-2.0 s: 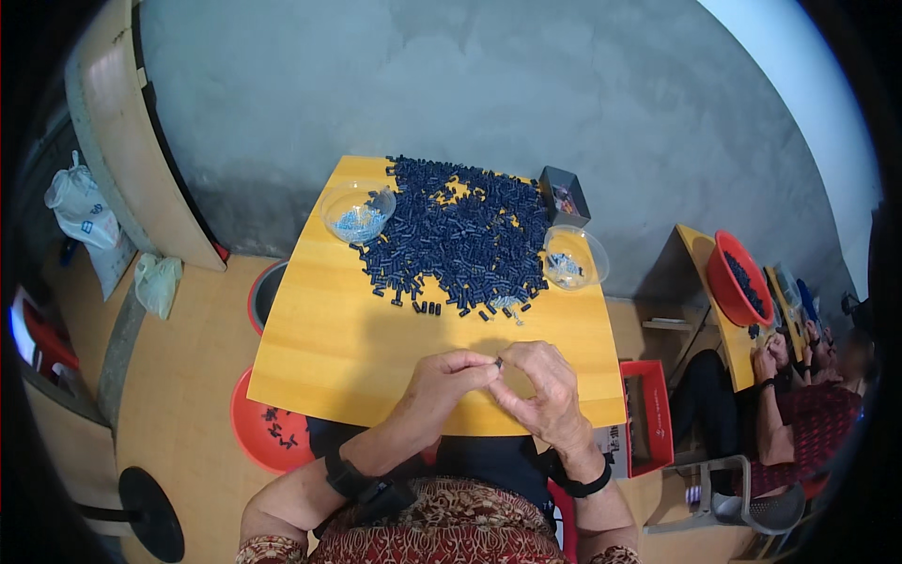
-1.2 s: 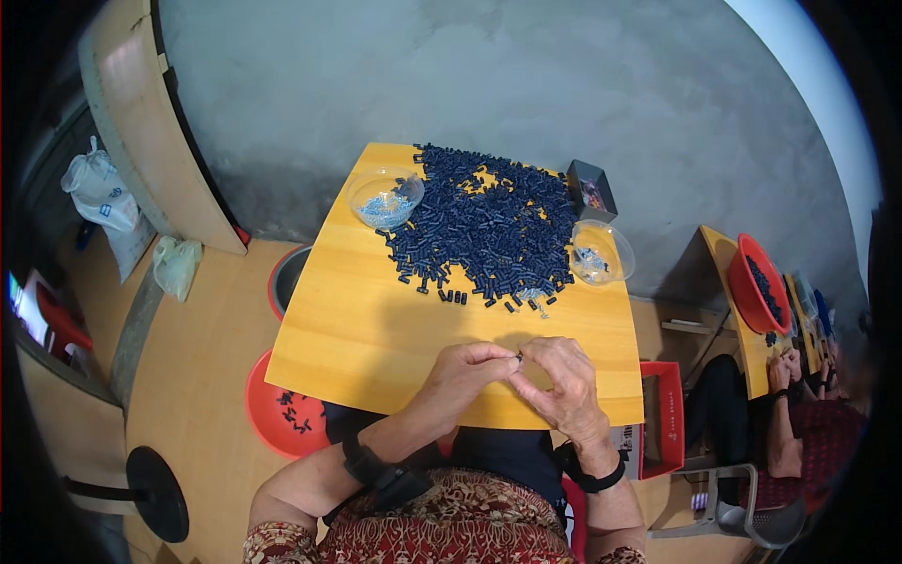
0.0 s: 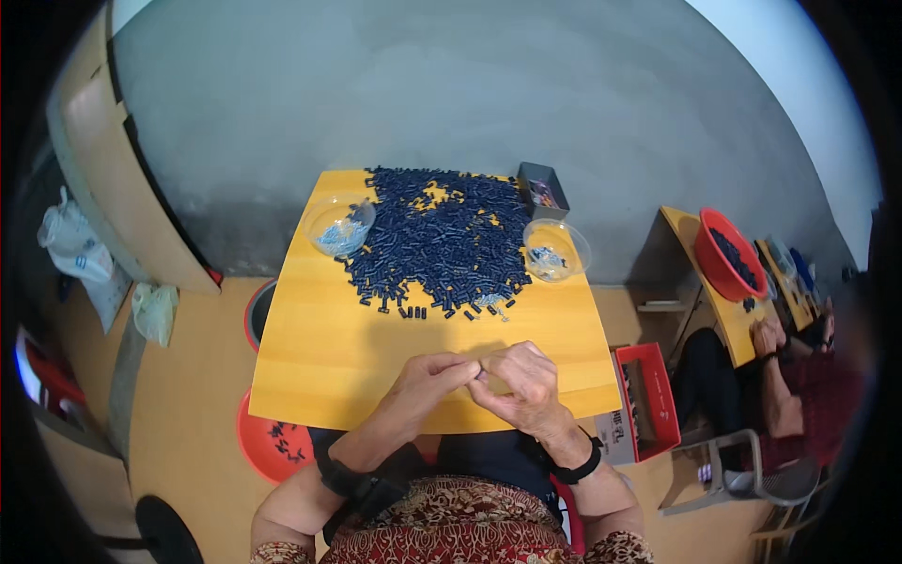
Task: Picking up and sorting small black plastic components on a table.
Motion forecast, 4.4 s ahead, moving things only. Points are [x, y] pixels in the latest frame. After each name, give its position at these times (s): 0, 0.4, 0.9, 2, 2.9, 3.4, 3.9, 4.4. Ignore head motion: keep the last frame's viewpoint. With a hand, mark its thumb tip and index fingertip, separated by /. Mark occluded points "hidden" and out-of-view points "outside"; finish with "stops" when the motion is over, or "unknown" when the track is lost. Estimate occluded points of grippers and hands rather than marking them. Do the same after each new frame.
small black plastic component: [481, 368] [367, 306] [235, 371] hidden hidden hidden hidden hidden
left hand: [471, 369]/[481, 376] [366, 319]/[374, 319] [234, 377]/[235, 371] [316, 358]/[321, 352] [306, 366]/[309, 359] [360, 368]/[365, 361] [411, 372]/[422, 368] [436, 384]/[446, 382]
right hand: [478, 376]/[487, 371] [474, 372]/[477, 348] [479, 369]/[478, 363] [479, 357]/[478, 350] [463, 367]/[462, 361] [473, 365]/[472, 359] [511, 328]/[508, 318] [525, 314]/[524, 310]

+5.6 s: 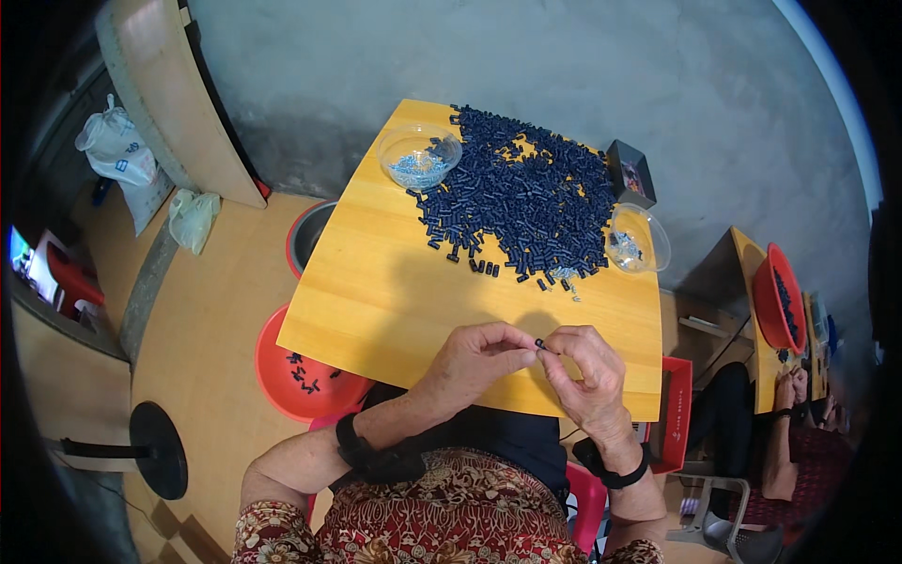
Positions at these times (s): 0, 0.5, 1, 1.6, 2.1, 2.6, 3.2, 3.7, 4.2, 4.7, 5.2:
small black plastic component: [540, 343] [539, 357] [532, 366] [523, 355] [528, 363] [526, 364] [511, 338] stops
left hand: [530, 356]/[534, 348] [530, 365]/[532, 358] [521, 362]/[521, 362] [517, 363]/[518, 357] [518, 360]/[525, 358] [519, 361]/[523, 360] [505, 342]/[510, 342] stops
right hand: [549, 355]/[556, 345] [541, 366]/[549, 357] [530, 372]/[534, 358] [527, 372]/[533, 356] [530, 373]/[539, 356] [529, 373]/[536, 356] [575, 331]/[581, 315] [576, 301]/[579, 298] [584, 307]/[585, 306] [590, 288]/[591, 290] [589, 299]/[589, 290]

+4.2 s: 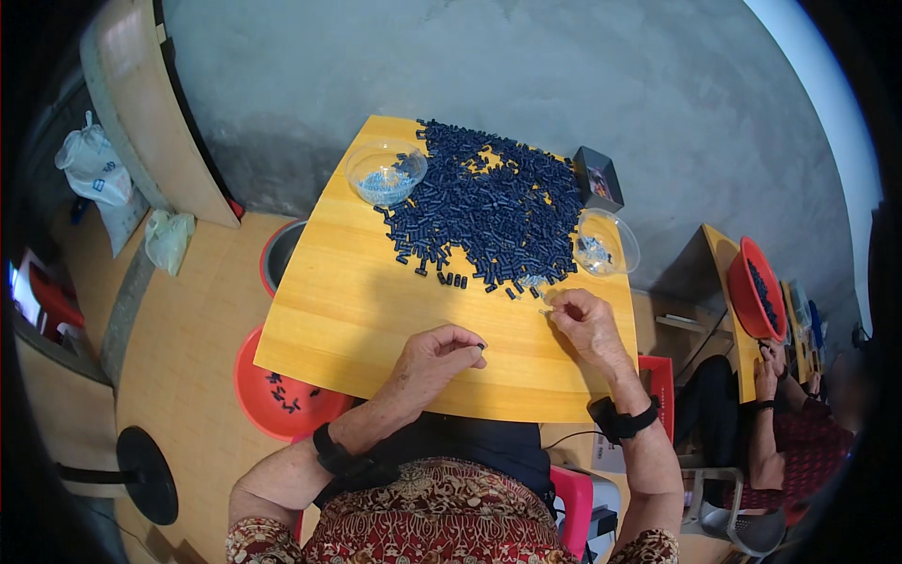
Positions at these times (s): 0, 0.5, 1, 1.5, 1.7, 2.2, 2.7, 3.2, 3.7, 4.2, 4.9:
small black plastic component: [482, 345] [482, 347] [481, 347] [490, 349] [484, 346] [482, 344] [479, 343] [481, 345] [491, 349] [461, 321] [468, 327]
tiny pale blue insert: [548, 309] [555, 296] [552, 304] [536, 323] [535, 308] [564, 313] [546, 327] [524, 343] [497, 361] [483, 350] [488, 347]
left hand: [477, 351]/[481, 348] [476, 350]/[483, 348] [477, 352]/[482, 349] [484, 355]/[488, 352] [479, 351]/[484, 349] [478, 351]/[481, 348] [474, 347]/[479, 345] [476, 350]/[481, 348] [486, 356]/[491, 351] [459, 327]/[463, 324] [465, 334]/[467, 330]
right hand: [555, 313]/[556, 312] [560, 294]/[561, 296] [559, 305]/[559, 296] [543, 326]/[542, 319] [541, 320]/[538, 314] [566, 315]/[562, 313] [541, 335]/[546, 330] [548, 336]/[552, 336] [505, 365]/[509, 364] [531, 334]/[528, 330] [498, 353]/[493, 340]

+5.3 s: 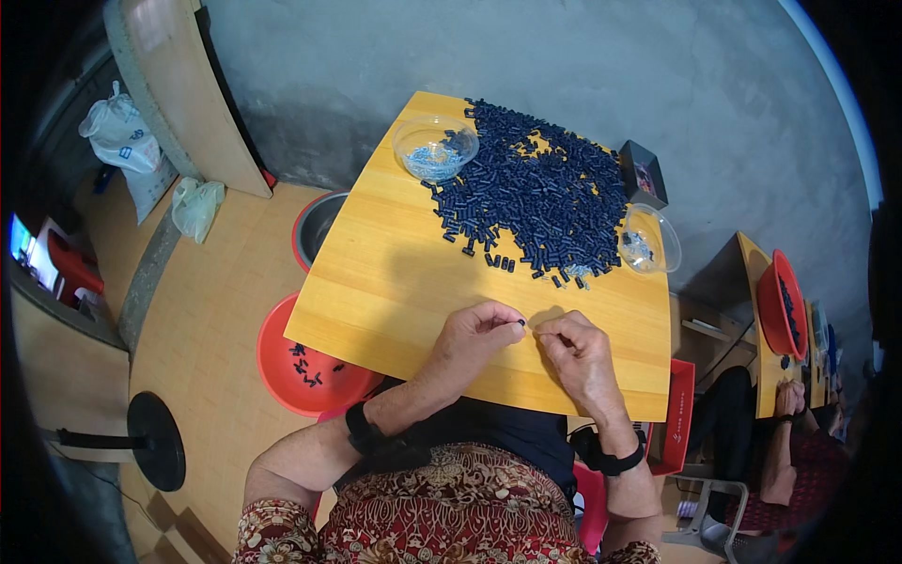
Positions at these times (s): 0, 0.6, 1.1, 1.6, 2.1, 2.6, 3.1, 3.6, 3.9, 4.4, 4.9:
small black plastic component: [521, 323] [532, 332] [532, 336] [540, 344] [541, 347] [539, 348] [542, 345] stops
tiny pale blue insert: [534, 331] [537, 334] [538, 336] [549, 344] [543, 345] [544, 345] [545, 345] hidden hidden hidden hidden
left hand: [521, 330]/[521, 324] [527, 339]/[532, 335] [530, 343]/[533, 338] [537, 351]/[540, 346] [535, 353]/[536, 348] [534, 354]/[532, 349] [534, 352]/[536, 345] stops
right hand: [546, 342]/[544, 328] [545, 337]/[545, 330] [545, 341]/[547, 336] [553, 345]/[553, 338] [547, 349]/[549, 345] [558, 359]/[557, 348] [554, 357]/[561, 342] [541, 359]/[554, 343] [538, 360]/[550, 348] [543, 361]/[551, 348] [540, 354]/[554, 339]

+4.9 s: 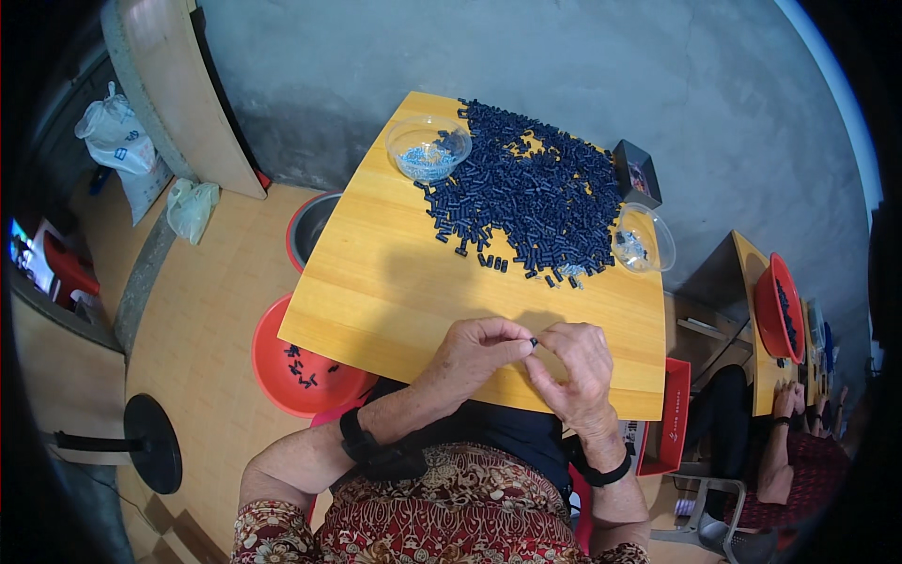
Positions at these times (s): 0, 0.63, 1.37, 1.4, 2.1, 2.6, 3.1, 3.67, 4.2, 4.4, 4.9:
small black plastic component: [534, 341] [521, 326] [446, 252] [445, 251] [446, 251] [447, 251] [445, 254] [444, 257] [449, 255] stops
left hand: [525, 347]/[531, 345] [518, 333]/[522, 331] [443, 256]/[449, 255] [442, 255]/[447, 254] [443, 256]/[447, 252] [445, 256]/[449, 254] stops
right hand: [534, 354]/[548, 339] [532, 349]/[540, 332] [515, 271]/[531, 235] [511, 272]/[528, 236] [511, 228]/[509, 225] [497, 234]/[502, 230] [584, 195]/[581, 201] [651, 210]/[649, 210] [512, 227]/[509, 226] [510, 229]/[508, 230] [497, 238]/[495, 229]

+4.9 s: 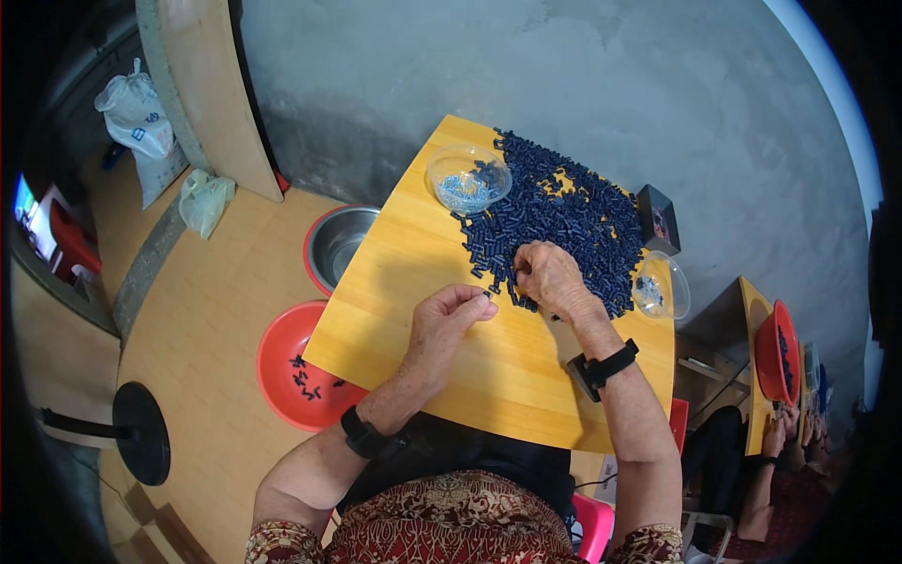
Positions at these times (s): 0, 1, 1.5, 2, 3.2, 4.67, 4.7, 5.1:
small black plastic component: [488, 295] [540, 339] [540, 341] [541, 343] [555, 359] [547, 355] [547, 355] [549, 362]
small black plastic component: hidden [548, 349] [548, 349] [549, 352] [566, 352] [550, 351] [550, 351] [554, 357]
left hand: [486, 299]/[488, 297] [535, 345]/[538, 338] [537, 352]/[540, 337] [536, 352]/[540, 341] [552, 371]/[556, 361] [540, 365]/[547, 359] stops
right hand: [526, 276]/[524, 267] [552, 353]/[555, 345] [551, 353]/[553, 346] [554, 355]/[556, 351] [573, 355]/[574, 344] [549, 375]/[561, 355] stops

